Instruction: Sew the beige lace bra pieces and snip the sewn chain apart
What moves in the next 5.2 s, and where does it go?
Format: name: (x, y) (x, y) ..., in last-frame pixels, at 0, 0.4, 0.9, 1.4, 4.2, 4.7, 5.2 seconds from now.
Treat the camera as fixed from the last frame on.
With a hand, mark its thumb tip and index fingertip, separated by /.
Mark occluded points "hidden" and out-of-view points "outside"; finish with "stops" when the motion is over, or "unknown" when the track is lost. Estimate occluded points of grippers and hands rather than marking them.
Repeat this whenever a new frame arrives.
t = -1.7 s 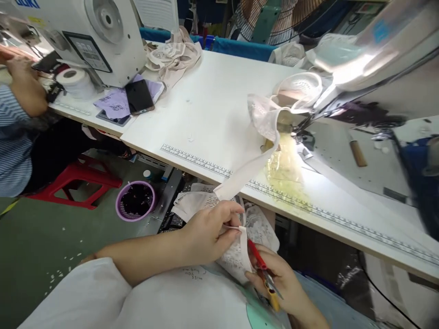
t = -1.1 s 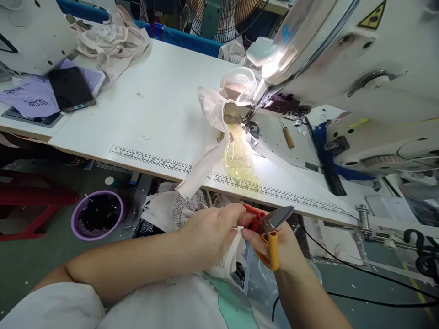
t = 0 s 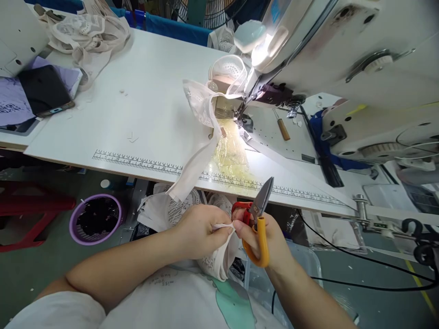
red and orange handled scissors: (256, 218) (244, 241) (243, 240) (243, 239) (268, 267) (290, 281) (257, 243)
beige lace bra piece: (219, 256) (210, 245) (209, 246) (209, 246) (173, 261) (183, 285) (172, 249)
left hand: (228, 228)/(221, 240) (226, 218)/(221, 224) (223, 216)/(215, 221) (221, 215)/(213, 220) unknown
right hand: (230, 224)/(238, 227) (250, 261)/(239, 254) (245, 263)/(241, 253) (237, 252)/(245, 252) (247, 263)/(247, 256) (255, 269)/(254, 266) (235, 238)/(238, 237)

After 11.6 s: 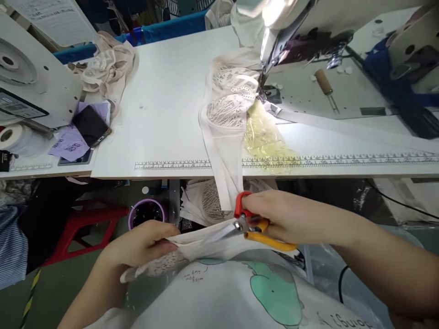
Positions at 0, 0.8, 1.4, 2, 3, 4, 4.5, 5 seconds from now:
red and orange handled scissors: (244, 225) (225, 205) (217, 202) (216, 206) (252, 247) (282, 237) (272, 232) (265, 228)
beige lace bra piece: (189, 249) (231, 236) (223, 237) (226, 240) (226, 252) (239, 261) (244, 239) (247, 219)
left hand: (178, 245)/(184, 249) (217, 229)/(214, 234) (213, 225)/(206, 227) (219, 224)/(219, 221) (219, 224)/(210, 233) (226, 240)/(223, 224) (223, 229)/(224, 228) (234, 225)/(229, 228)
right hand: (260, 226)/(260, 232) (240, 216)/(251, 211) (231, 212)/(243, 206) (233, 215)/(242, 209) (249, 269)/(258, 265) (254, 253)/(262, 236) unknown

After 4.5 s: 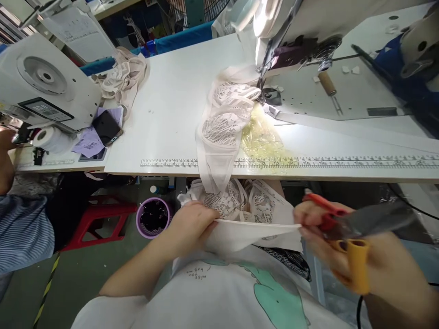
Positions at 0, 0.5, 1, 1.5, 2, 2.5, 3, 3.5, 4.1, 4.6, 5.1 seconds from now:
red and orange handled scissors: (263, 229) (257, 225) (251, 222) (250, 224) (250, 222) (274, 233) (299, 206) (314, 212) (286, 223) (284, 222) (284, 220)
beige lace bra piece: (237, 235) (242, 217) (224, 224) (210, 231) (213, 224) (233, 225) (272, 233) (270, 231) (254, 227) (248, 227) (246, 227)
left hand: (217, 224)/(219, 224) (228, 221)/(223, 224) (208, 225)/(215, 224) (189, 252)/(185, 250) (186, 218)/(185, 223) (216, 206)/(209, 182) (257, 213)/(262, 183) (265, 217)/(261, 219) (258, 207)/(237, 216) (257, 206)/(240, 212) (252, 205)/(240, 212)

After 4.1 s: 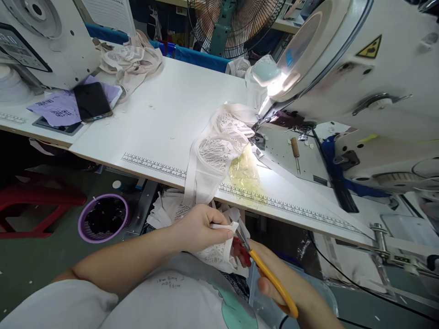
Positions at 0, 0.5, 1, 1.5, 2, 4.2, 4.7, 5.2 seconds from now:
red and orange handled scissors: (251, 253) (246, 250) (247, 249) (246, 273) (241, 276) (222, 225) (250, 219) (197, 226)
beige lace bra piece: (221, 250) (214, 249) (212, 249) (204, 242) (197, 243) (231, 249) stops
beige lace bra piece: (215, 151) (215, 151) (215, 151) (215, 151) (215, 151) hidden (188, 200) (179, 203)
beige lace bra piece: hidden hidden hidden hidden hidden hidden (252, 112) (242, 127)
left hand: (232, 234)/(212, 238) (231, 232)/(215, 234) (227, 230)/(214, 234) (216, 232)/(217, 235) (205, 230)/(202, 235) unknown
right hand: (267, 286)/(246, 263) (250, 283)/(250, 265) (240, 257)/(254, 263) (231, 278)/(245, 272) (224, 279)/(234, 270) (200, 253)/(204, 227) (236, 218)/(238, 211) (210, 232)/(210, 229)

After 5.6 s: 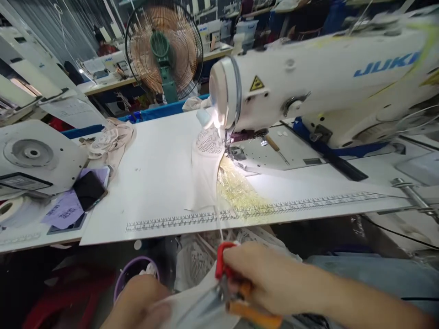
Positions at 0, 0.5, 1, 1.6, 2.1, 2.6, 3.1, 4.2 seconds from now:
red and orange handled scissors: (226, 288) (224, 249) (213, 237) (210, 244) (251, 290) (238, 284) (259, 276) (256, 283)
beige lace bra piece: (195, 309) (211, 279) (221, 283) (228, 287) (207, 278) (208, 287) (230, 295) (243, 295)
left hand: (169, 303)/(172, 295) (206, 271)/(210, 264) (214, 263)/(209, 264) (217, 263)/(219, 260) (208, 255)/(206, 265) (213, 259)/(207, 273) (231, 285)/(227, 275) (243, 281)/(239, 287)
right hand: (238, 296)/(239, 294) (232, 263)/(238, 256) (227, 252)/(236, 245) (225, 258)/(231, 250) (253, 314)/(267, 312) (236, 312)/(251, 303) (245, 298)/(260, 291) (267, 293)/(269, 291)

